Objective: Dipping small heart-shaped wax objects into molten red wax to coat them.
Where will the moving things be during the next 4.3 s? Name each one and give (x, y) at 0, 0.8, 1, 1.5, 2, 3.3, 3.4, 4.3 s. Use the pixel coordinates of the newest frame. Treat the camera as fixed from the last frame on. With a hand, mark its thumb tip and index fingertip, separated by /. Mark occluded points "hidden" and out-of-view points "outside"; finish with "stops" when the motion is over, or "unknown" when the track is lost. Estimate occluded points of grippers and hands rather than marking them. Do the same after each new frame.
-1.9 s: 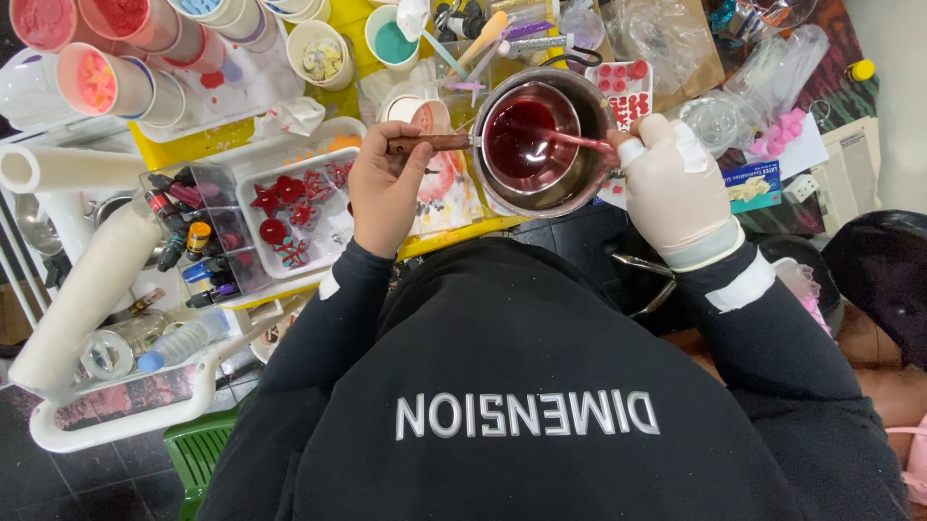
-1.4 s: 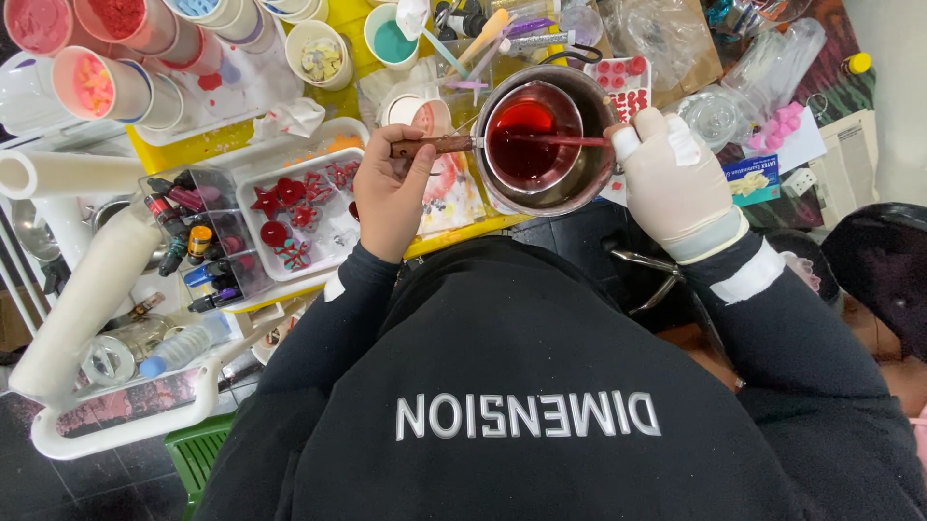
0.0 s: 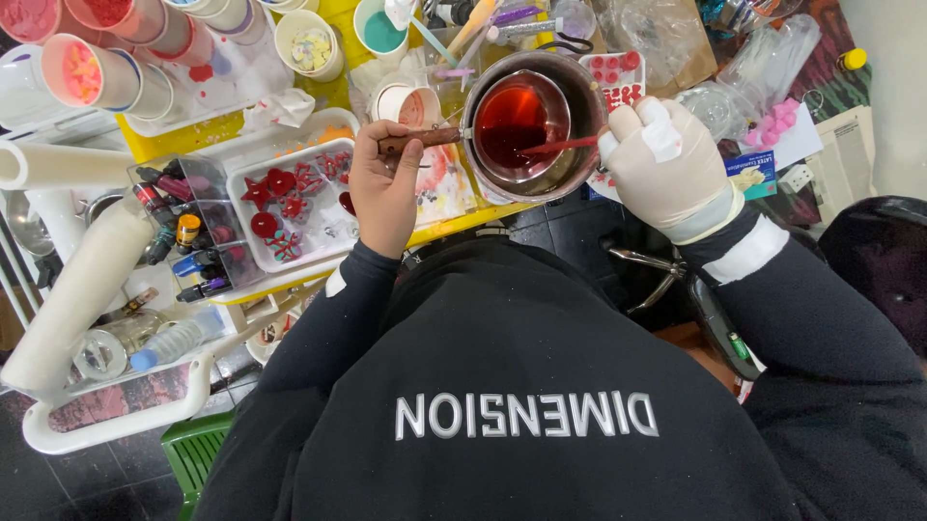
small steel melting pot with wooden handle: (519, 127) (520, 125) (520, 125) (521, 123) (532, 146) stops
red-stained plastic pipette: (574, 143) (572, 143) (571, 142) (561, 144) (595, 151) (582, 139) (583, 140) (582, 147)
left hand: (418, 144)/(405, 130) (417, 144)/(403, 129) (418, 145)/(405, 130) (418, 139)/(404, 117) (408, 160)/(361, 138) (494, 244)/(464, 179) (495, 234)/(472, 171) (527, 265)/(532, 212)
right hand: (619, 154)/(614, 146) (608, 150)/(605, 137) (607, 143)/(604, 129) (598, 150)/(591, 128) (625, 148)/(628, 136) (670, 118)/(644, 119) (673, 115)/(645, 116) (665, 124)/(640, 124)

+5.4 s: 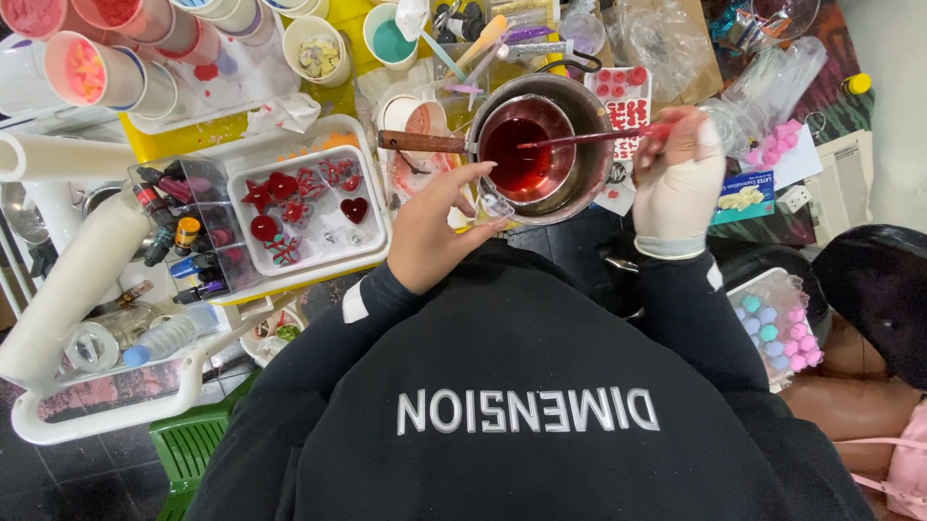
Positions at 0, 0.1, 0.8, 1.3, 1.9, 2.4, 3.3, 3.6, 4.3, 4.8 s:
red-stained plastic pipette: (598, 136) (613, 131) (615, 201) (572, 228) (563, 229) (560, 228) (579, 247) (584, 242) (595, 240) (644, 214)
left hand: (500, 227)/(488, 163) (502, 221)/(490, 154) (515, 234)/(507, 162) (511, 237)/(500, 168) stops
right hand: (694, 117)/(666, 119) (723, 112)/(691, 114) (691, 232)/(681, 200) (582, 285)/(614, 243) (565, 296)/(601, 247) (559, 288)/(597, 244) (573, 309)/(604, 259) (583, 295)/(621, 249) (609, 287)/(641, 245) (695, 255)/(719, 214)

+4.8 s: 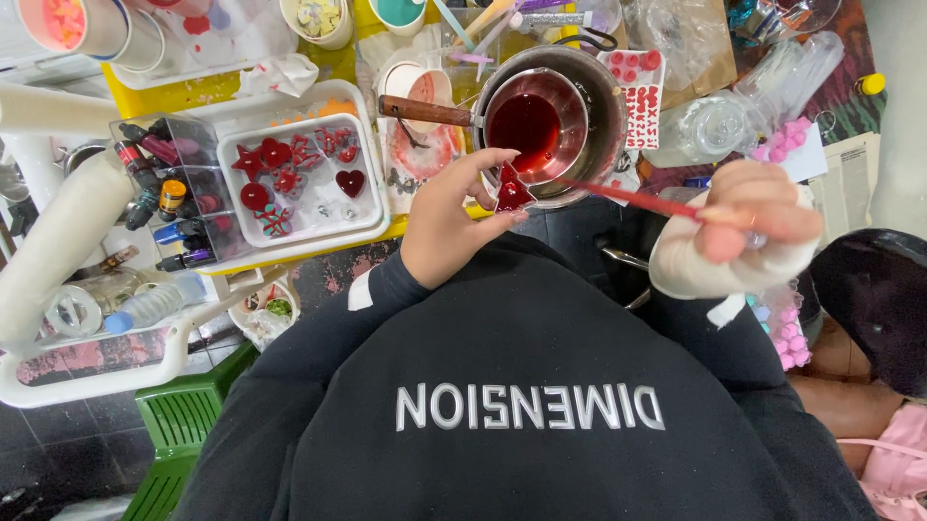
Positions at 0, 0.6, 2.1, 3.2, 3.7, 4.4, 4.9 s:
red-stained plastic pipette: (659, 205) (588, 153) (630, 117) (614, 179) (605, 186) (604, 188) (612, 191)
small tree-shaped clear mold: (511, 191) (465, 184) (496, 171) (510, 172) stops
left hand: (521, 221)/(510, 152) (479, 209)/(459, 147) (506, 200)/(490, 132) (521, 203)/(507, 128) stops
right hand: (710, 250)/(737, 209) (613, 144)/(631, 145) (681, 124)/(686, 114) (655, 179)/(668, 164) (646, 189)/(663, 175) (647, 185)/(670, 186) (658, 190)/(676, 195)

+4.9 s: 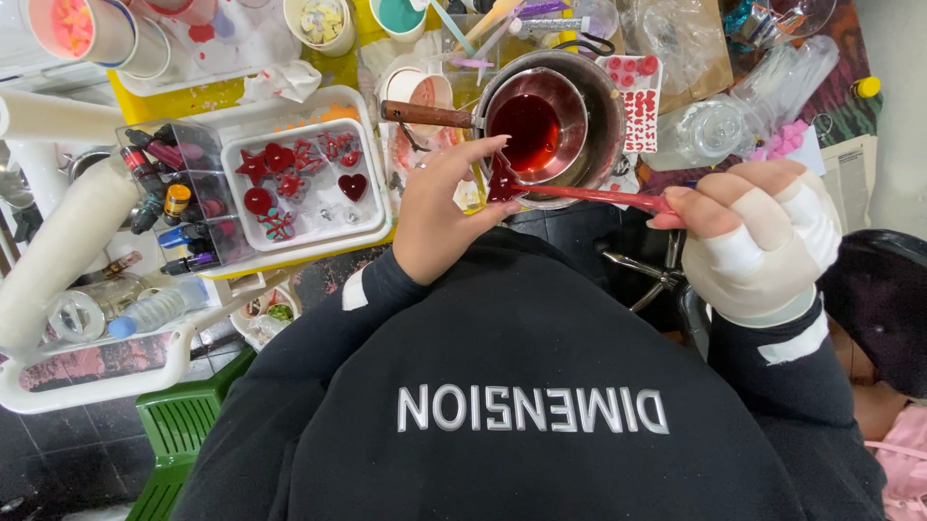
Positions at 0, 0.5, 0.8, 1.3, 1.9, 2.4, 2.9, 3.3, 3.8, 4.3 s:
red-stained plastic pipette: (608, 197) (640, 159) (606, 151) (593, 139) (594, 141) (594, 136) (590, 135) (590, 139) (589, 140) (591, 149)
small tree-shaped clear mold: (503, 181) (490, 183) (451, 196) (413, 196) (417, 184) stops
left hand: (515, 210)/(502, 136) (502, 212)/(487, 143) (463, 218)/(444, 160) (425, 214)/(402, 170) (424, 205)/(406, 164) (389, 210)/(364, 175) (342, 221)/(325, 207) (345, 225)/(318, 193) (333, 225)/(303, 199) (464, 236)/(455, 197)
right hand: (654, 196)/(671, 201) (707, 153)/(722, 168) (667, 153)/(662, 163) (649, 139)/(650, 146) (648, 139)/(654, 150) (651, 134)/(654, 143) (653, 136)/(653, 146) (648, 132)/(651, 144) (655, 141)/(652, 142) (647, 146)/(652, 156)

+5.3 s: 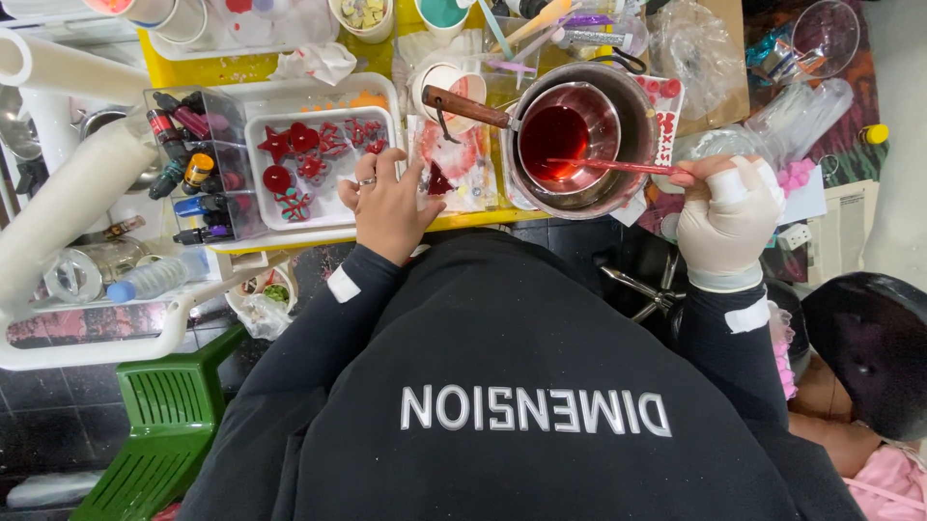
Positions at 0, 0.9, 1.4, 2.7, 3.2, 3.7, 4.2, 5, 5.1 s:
small steel melting pot with wooden handle: (566, 137) (566, 137) (566, 137) (566, 137) (566, 137) (566, 137) (547, 130) stops
red-stained plastic pipette: (629, 166) (628, 170) (633, 160) (617, 161) (608, 162) (609, 178) (595, 174) (584, 163) (584, 163)
small tree-shaped clear mold: (437, 179) (439, 182) (373, 190) (335, 181) (323, 177) stops
left hand: (440, 209)/(420, 167) (438, 205)/(436, 165) (385, 215)/(371, 172) (350, 206)/(351, 162) (323, 189)/(341, 162) (451, 104)/(423, 45) (437, 108)/(436, 93) (435, 118)/(432, 102) (436, 119)/(431, 103)
right hand: (678, 170)/(687, 182) (680, 172)/(687, 184) (691, 174)/(692, 180) (678, 176)/(682, 182) (670, 170)/(669, 173) (655, 179)/(655, 187) (646, 173)/(649, 184) (626, 169)/(623, 161) (615, 169)/(621, 167)

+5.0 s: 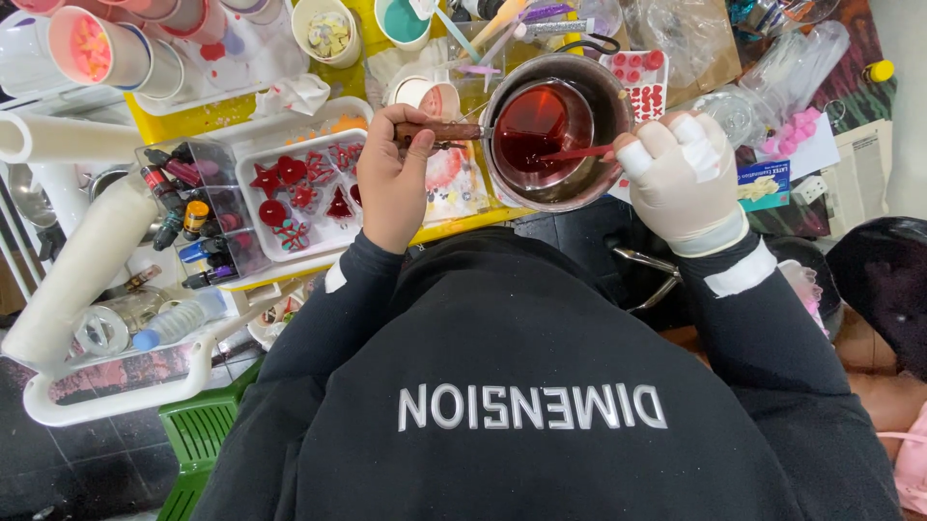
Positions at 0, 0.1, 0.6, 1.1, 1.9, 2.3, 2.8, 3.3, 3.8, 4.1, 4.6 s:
red-stained plastic pipette: (582, 152) (582, 152) (580, 151) (586, 150) (609, 134) (609, 135) (605, 130) (609, 129) (591, 177) (573, 183) (572, 184)
small flower-shaped clear mold: (456, 194) (456, 194) (456, 194) (456, 194) (456, 194) (453, 198) (448, 202) (482, 171) (499, 167) (494, 171) (493, 177)
left hand: (429, 132)/(424, 117) (430, 133)/(423, 118) (429, 133)/(424, 118) (426, 133)/(421, 117) (445, 198)/(434, 184) (462, 214)/(451, 172) (469, 231)/(453, 181) (488, 200)/(472, 124) (508, 193)/(488, 138) (502, 201)/(485, 146) (503, 205)/(484, 150)
right hand: (625, 151)/(621, 144) (615, 153)/(620, 150) (621, 159)/(618, 141) (627, 159)/(616, 139) (651, 143)/(655, 131) (658, 148)/(657, 136) (644, 144)/(648, 130) (654, 138)/(656, 129) (647, 169)/(652, 160) (628, 173)/(634, 170) (609, 182)/(622, 173)

